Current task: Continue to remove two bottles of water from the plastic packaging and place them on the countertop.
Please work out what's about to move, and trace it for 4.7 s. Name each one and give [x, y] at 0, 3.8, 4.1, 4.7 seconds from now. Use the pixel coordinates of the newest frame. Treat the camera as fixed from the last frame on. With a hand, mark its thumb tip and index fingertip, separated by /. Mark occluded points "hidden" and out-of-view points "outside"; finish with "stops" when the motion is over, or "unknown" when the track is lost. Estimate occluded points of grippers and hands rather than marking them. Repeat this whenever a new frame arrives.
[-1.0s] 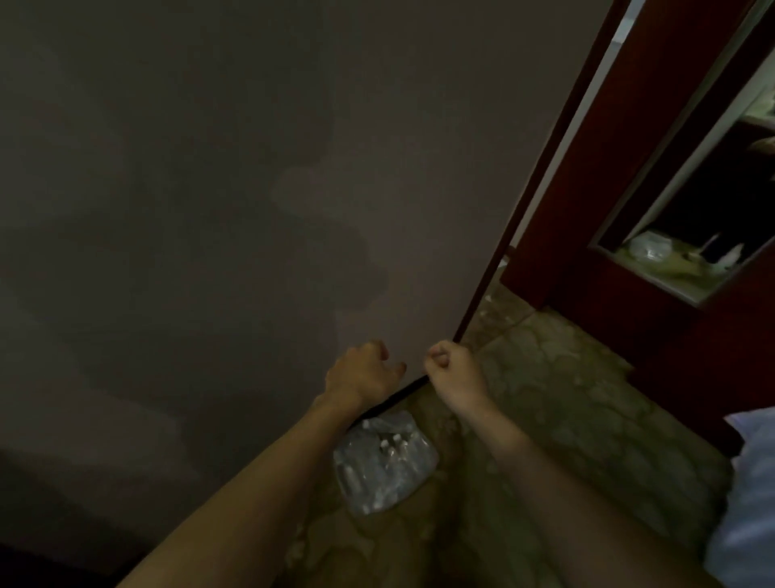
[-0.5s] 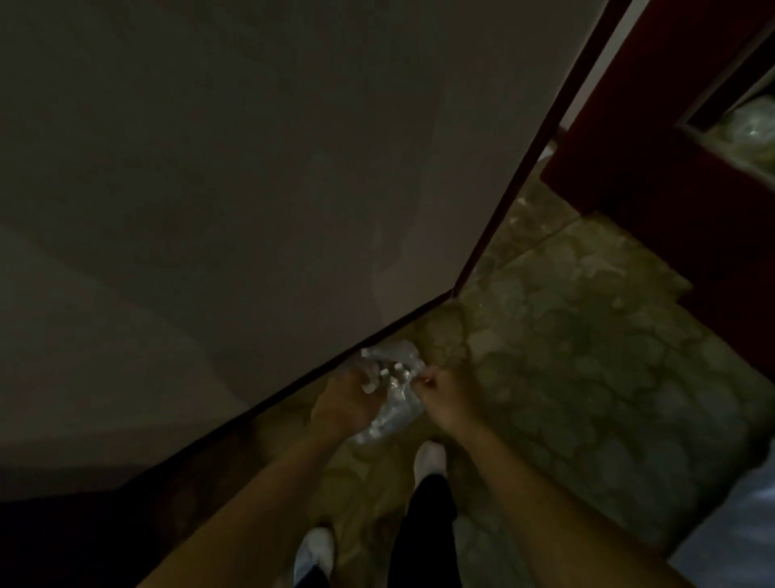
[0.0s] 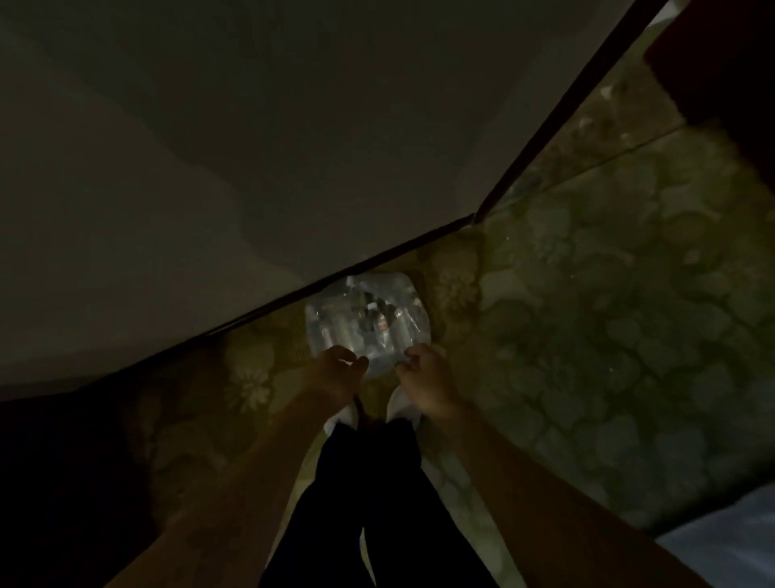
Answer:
clear water bottle with white cap: hidden hidden [371, 306] [355, 285]
right hand: [398, 363]/[404, 351] [384, 308]/[398, 294] [393, 306]/[410, 290] [376, 277]/[405, 271]

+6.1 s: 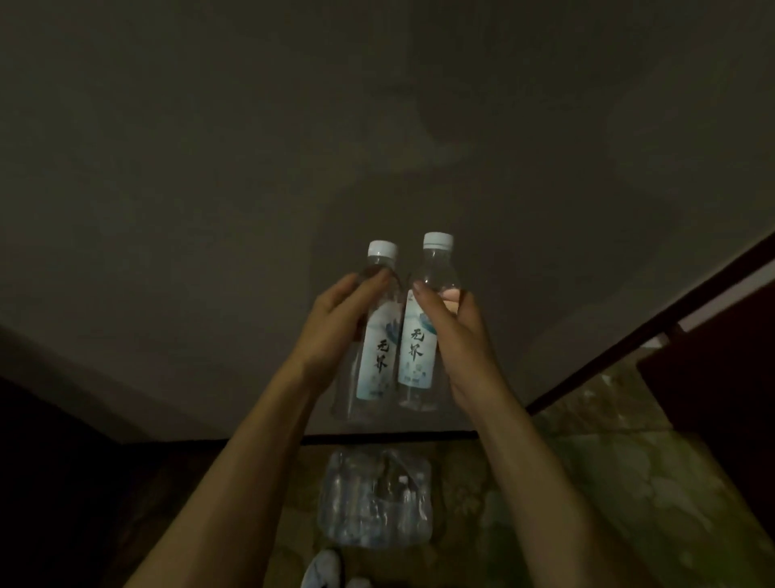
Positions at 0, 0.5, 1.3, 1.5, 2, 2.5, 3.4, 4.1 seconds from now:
clear water bottle with white cap: [426, 325] [330, 309] outside hidden hidden hidden hidden outside
clear water bottle with white cap: [371, 333] [253, 329] hidden hidden hidden hidden hidden outside
left hand: [385, 277]/[394, 289] [235, 250]/[266, 245] unknown
right hand: [414, 287]/[423, 288] [309, 267]/[322, 255] outside unknown

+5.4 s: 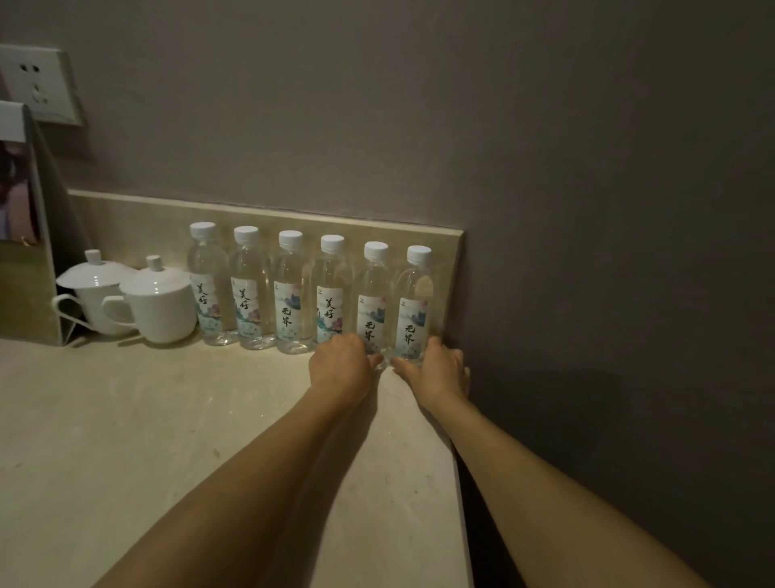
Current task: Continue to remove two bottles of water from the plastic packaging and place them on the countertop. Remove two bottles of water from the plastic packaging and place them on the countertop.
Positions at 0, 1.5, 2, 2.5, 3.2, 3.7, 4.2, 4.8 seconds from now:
left hand: [380, 353]/[362, 352] [380, 346]/[357, 342] [382, 354]/[359, 350] [484, 329]/[455, 336] outside outside outside outside
right hand: [395, 356]/[424, 349] [393, 351]/[421, 341] [390, 355]/[430, 331] [494, 325]/[521, 303] outside outside outside outside

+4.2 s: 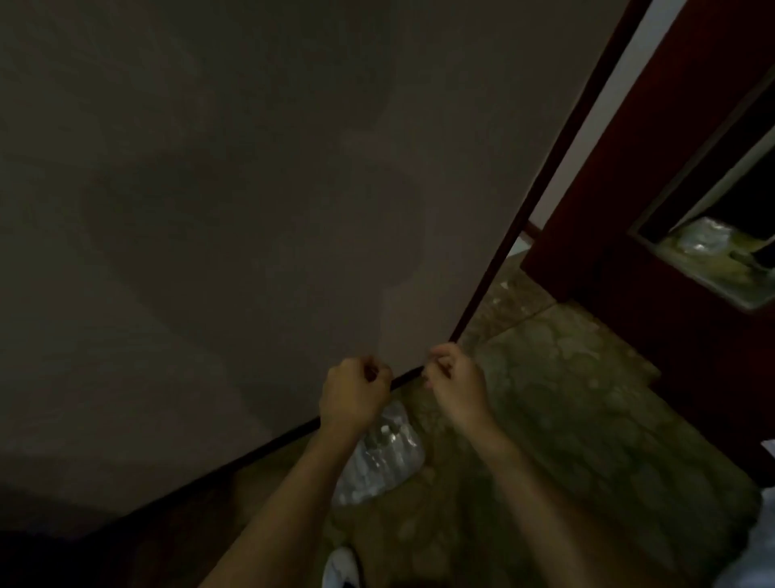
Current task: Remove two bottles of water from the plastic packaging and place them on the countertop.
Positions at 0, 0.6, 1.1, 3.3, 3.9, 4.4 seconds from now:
clear water bottle with white cap: hidden hidden hidden hidden [364, 420] [362, 381]
clear water bottle with white cap: hidden hidden hidden hidden [389, 411] [387, 373]
left hand: [383, 370]/[385, 388] [394, 406]/[394, 412] [394, 422]/[394, 427] [381, 440]/[373, 441] [369, 413]/[371, 411] [365, 370]/[361, 360]
right hand: [426, 361]/[422, 354] [406, 410]/[402, 411] [399, 419]/[394, 420] [383, 434]/[381, 433] [387, 400]/[383, 397] [385, 356]/[378, 349]

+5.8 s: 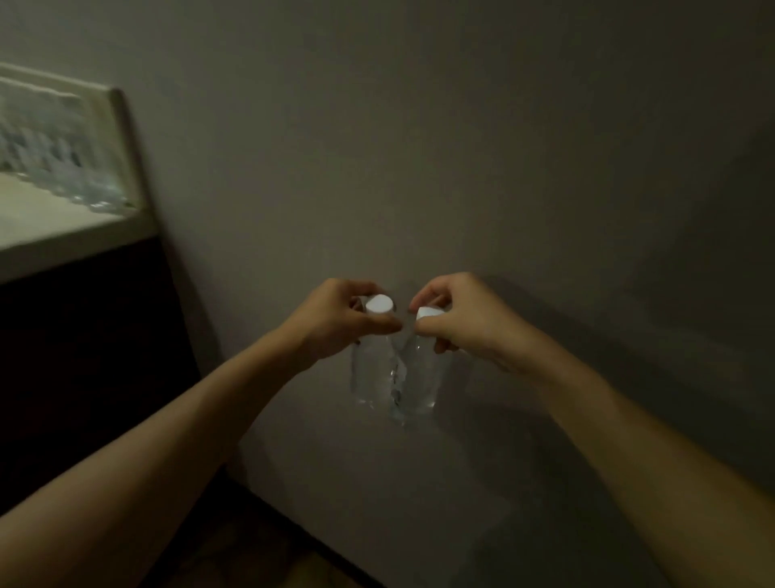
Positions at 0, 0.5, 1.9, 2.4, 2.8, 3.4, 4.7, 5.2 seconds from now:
clear water bottle with white cap: [374, 354] [242, 316] outside outside outside outside outside outside
clear water bottle with white cap: [419, 364] [312, 314] outside outside outside outside outside [4, 142]
left hand: [405, 325]/[395, 314] [276, 240]/[248, 251] outside outside outside outside outside outside/[3, 155]
right hand: [420, 326]/[411, 312] [311, 272]/[295, 264] outside outside outside outside outside outside/[7, 155]

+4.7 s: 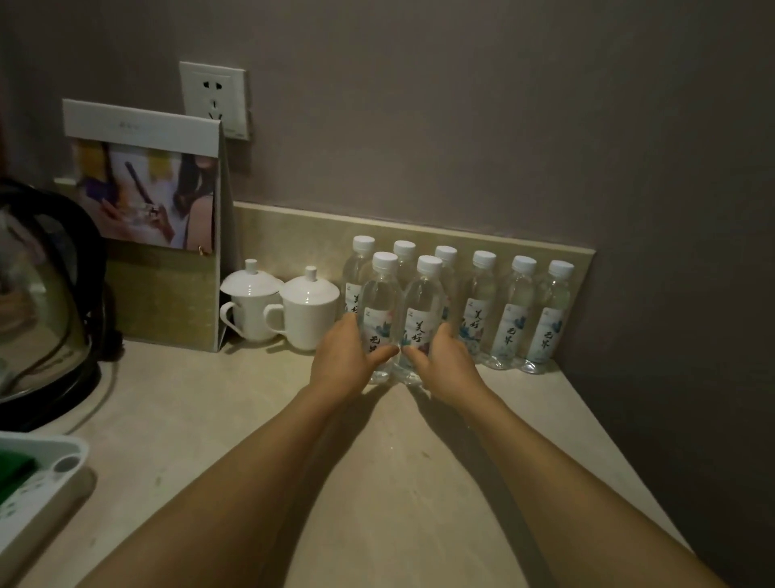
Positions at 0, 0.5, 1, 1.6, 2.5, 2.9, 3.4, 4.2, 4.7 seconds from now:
left hand: [399, 347]/[370, 325] [395, 340]/[363, 330] [395, 339]/[360, 328] [383, 364]/[364, 339] [384, 366]/[365, 344] [394, 349]/[370, 348] [563, 312]/[529, 317] outside outside
right hand: [404, 343]/[429, 333] [403, 339]/[430, 335] [403, 339]/[430, 333] [403, 357]/[429, 347] [401, 358]/[427, 347] [415, 352]/[441, 342] [561, 314]/[578, 312] outside outside

